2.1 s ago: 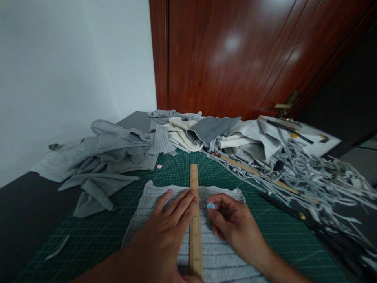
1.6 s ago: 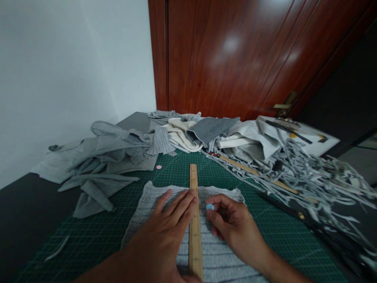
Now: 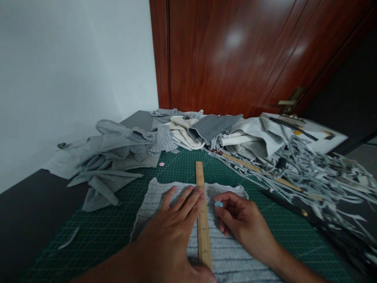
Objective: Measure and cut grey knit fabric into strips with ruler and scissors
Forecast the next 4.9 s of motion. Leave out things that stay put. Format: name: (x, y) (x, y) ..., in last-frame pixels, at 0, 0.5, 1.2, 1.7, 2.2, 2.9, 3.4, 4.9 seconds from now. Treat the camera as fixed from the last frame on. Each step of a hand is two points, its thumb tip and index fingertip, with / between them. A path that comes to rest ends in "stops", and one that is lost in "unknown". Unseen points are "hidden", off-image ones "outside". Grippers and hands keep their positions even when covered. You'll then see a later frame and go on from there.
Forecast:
blue tailor's chalk: (219, 204) (217, 204) (216, 205) (216, 204) (216, 204) (215, 200) (205, 185) (204, 189)
left hand: outside/(208, 201) outside/(209, 201) outside/(205, 200) (201, 279)/(206, 200) (200, 276)/(207, 199) outside/(204, 199) (200, 281)/(205, 198) (202, 274)/(207, 200)
right hand: (212, 206)/(212, 203) (212, 207)/(211, 205) (211, 208)/(211, 205) (211, 207)/(210, 205) (211, 208)/(210, 204) (210, 203)/(209, 201) (205, 188)/(205, 184) (206, 193)/(206, 192)

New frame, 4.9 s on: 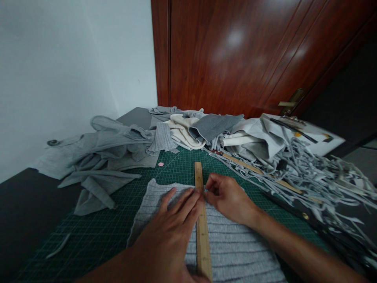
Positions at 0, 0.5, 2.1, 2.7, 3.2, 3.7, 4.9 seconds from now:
wooden ruler: (201, 219) (201, 221) (204, 242) (204, 248) (204, 250) (204, 245) (170, 209)
blue tailor's chalk: (206, 191) hidden hidden hidden outside hidden (221, 216)
left hand: (204, 282)/(209, 203) outside/(206, 203) outside/(206, 201) outside/(208, 200) outside/(207, 199) outside/(206, 200) (164, 222)/(183, 208)
right hand: (208, 195)/(208, 195) (218, 242)/(214, 245) outside (218, 278)/(219, 277) outside outside (217, 208)/(219, 203)

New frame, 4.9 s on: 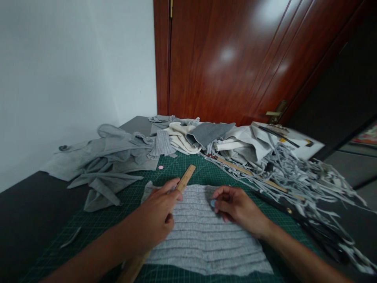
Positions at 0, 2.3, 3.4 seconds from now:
wooden ruler: (171, 201) (129, 207) (129, 207)
blue tailor's chalk: (213, 204) (217, 177) hidden
grey ribbed knit fabric piece: (201, 226) (221, 237) (206, 171)
black tailor's scissors: (302, 220) hidden (263, 218)
left hand: (165, 217)/(182, 205) (179, 222)/(177, 209) (199, 169)/(199, 145)

